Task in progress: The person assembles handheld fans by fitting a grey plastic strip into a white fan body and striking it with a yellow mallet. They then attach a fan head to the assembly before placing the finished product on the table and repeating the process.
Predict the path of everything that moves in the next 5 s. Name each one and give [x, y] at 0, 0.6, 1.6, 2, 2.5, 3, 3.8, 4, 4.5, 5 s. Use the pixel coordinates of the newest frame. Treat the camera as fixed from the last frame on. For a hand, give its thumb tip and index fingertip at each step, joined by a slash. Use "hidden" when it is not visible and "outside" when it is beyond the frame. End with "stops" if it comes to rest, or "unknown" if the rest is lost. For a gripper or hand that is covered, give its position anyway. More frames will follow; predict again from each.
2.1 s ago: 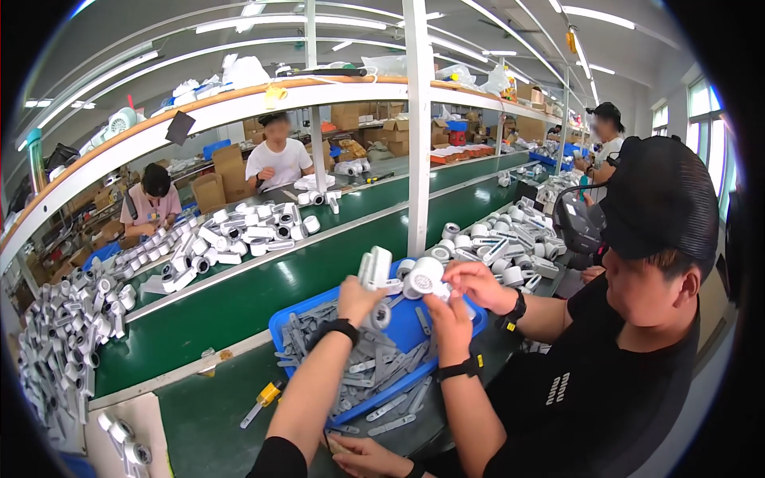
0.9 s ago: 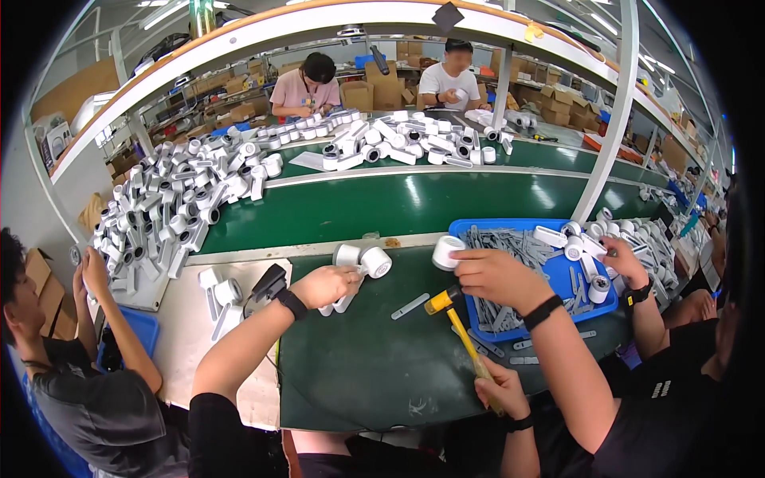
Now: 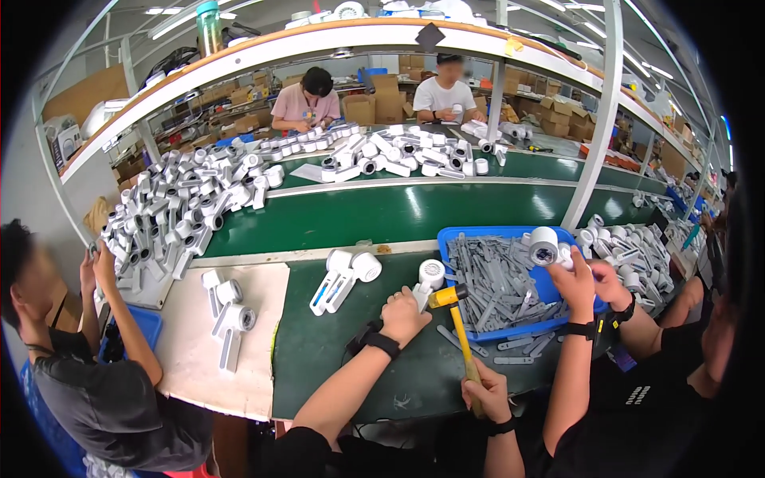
yellow mallet: [463, 338] [356, 381] [330, 390] [326, 401] [324, 404] [338, 395] [344, 383] [326, 377] [320, 391] [313, 405]
white handheld fan: [426, 287] [308, 373] [288, 384] [292, 380] [293, 377] [294, 377] [266, 378] [276, 377] [278, 377] [290, 371]
left hand: [425, 316]/[407, 299] [322, 386]/[310, 374] [310, 394]/[298, 383] [312, 394]/[300, 384] [312, 394]/[298, 384] [311, 394]/[298, 383] [289, 390]/[266, 379] [293, 386]/[281, 382] [298, 388]/[284, 382] [298, 394]/[284, 389]
right hand: [466, 386]/[466, 357] [392, 422]/[381, 393] [375, 432]/[362, 404] [371, 436]/[357, 411] [369, 437]/[354, 411] [382, 434]/[371, 409] [381, 427]/[373, 398] [365, 421]/[353, 392] [367, 425]/[352, 401] [359, 436]/[343, 413]

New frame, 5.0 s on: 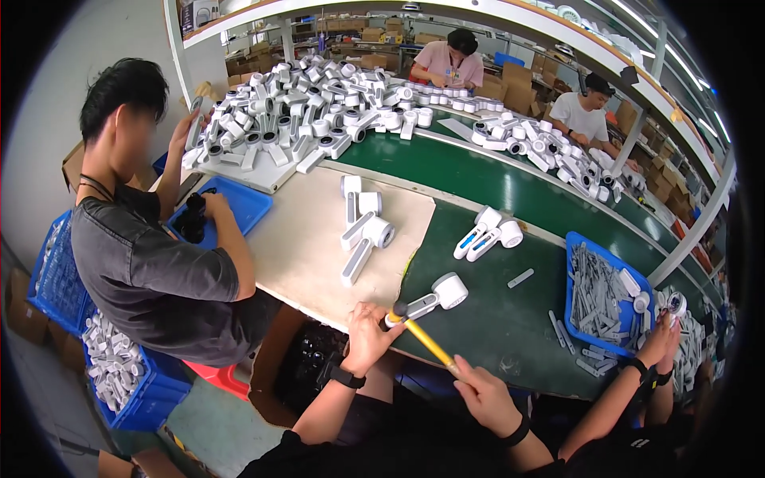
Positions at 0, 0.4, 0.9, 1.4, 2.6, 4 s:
yellow mallet: [428, 342] [458, 325] [507, 329] [538, 331] [537, 345] [548, 336]
white handheld fan: [430, 300] [429, 302] [365, 257] [377, 242] stops
white handheld fan: [494, 239] [494, 239] [494, 239] [494, 239] [494, 239] [462, 302]
grey plastic strip: hidden hidden hidden hidden [500, 254] [443, 304]
left hand: [403, 327]/[390, 317] [407, 325]/[397, 311] [347, 282]/[336, 270] [523, 286]/[525, 279] [499, 239]/[491, 241] [448, 313]/[442, 302]
right hand: [459, 386]/[456, 359] [479, 373]/[483, 346] [508, 374]/[520, 351] [524, 375]/[535, 352] [523, 387]/[535, 362] [532, 380]/[543, 357]

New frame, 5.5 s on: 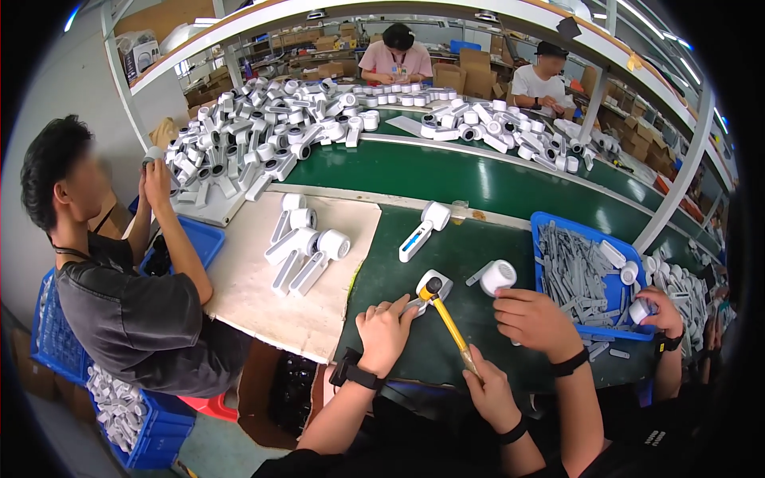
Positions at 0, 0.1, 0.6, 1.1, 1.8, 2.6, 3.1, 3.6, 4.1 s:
yellow mallet: [452, 327] [450, 325] [458, 314] [456, 311] [442, 321] [413, 331] [416, 332] [442, 325] [465, 325]
white handheld fan: [423, 296] [422, 296] [423, 298] [422, 296] [415, 297] [409, 305] [411, 304] [411, 304] [387, 302]
grey plastic strip: [414, 306] [413, 306] [416, 306] [413, 304] [402, 309] [397, 312] [399, 311] [397, 312] hidden
left hand: [412, 313]/[406, 299] [409, 310]/[403, 297] [410, 311]/[408, 295] [410, 312]/[405, 297] [400, 320]/[392, 309] [389, 328]/[380, 314] [393, 328]/[382, 315] [390, 328]/[381, 315] [356, 308]/[373, 303]
right hand: [466, 375]/[472, 346] [466, 374]/[471, 345] [478, 368]/[480, 338] [480, 364]/[479, 334] [466, 374]/[467, 344] [446, 382]/[445, 351] [450, 382]/[448, 352] [464, 380]/[466, 351] [471, 382]/[479, 352]

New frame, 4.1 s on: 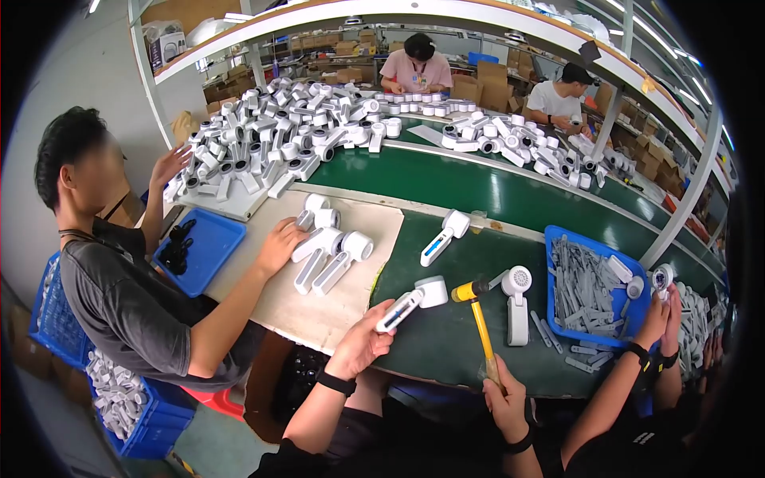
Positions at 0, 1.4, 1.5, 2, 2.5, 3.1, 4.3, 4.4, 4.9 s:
yellow mallet: [482, 329] [472, 332] [466, 332] [462, 332] [456, 331] [438, 320] [443, 310] [436, 319] [432, 324]
white handheld fan: [410, 304] [405, 294] [405, 294] [406, 289] [404, 289] [416, 305] [415, 308] [415, 308] [406, 311]
grey plastic strip: [496, 281] [392, 291] [382, 286] [395, 297] [395, 297] [404, 308] [400, 310] [400, 311] [387, 315]
left hand: [380, 308]/[395, 304] [381, 284]/[386, 278] [376, 289]/[379, 287] [391, 304]/[384, 289] [392, 306]/[385, 291] [399, 319]/[397, 302] [396, 309]/[394, 304] [394, 307]/[390, 303] [385, 326]/[374, 315]
right hand: [485, 384]/[494, 356] [480, 384]/[488, 358] [477, 384]/[484, 358] [472, 386]/[479, 360] [468, 384]/[474, 357] [462, 366]/[463, 337] [468, 362]/[467, 333] [465, 363]/[463, 335] [462, 371]/[460, 342]

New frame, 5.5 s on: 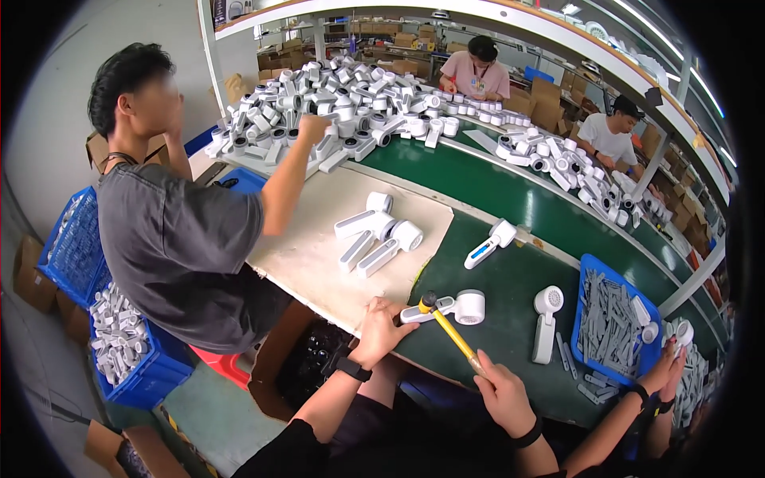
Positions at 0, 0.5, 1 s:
yellow mallet: [452, 333] [433, 338] [453, 330]
right hand: [479, 380]/[480, 352] [465, 384]/[463, 356] [478, 381]/[482, 353]

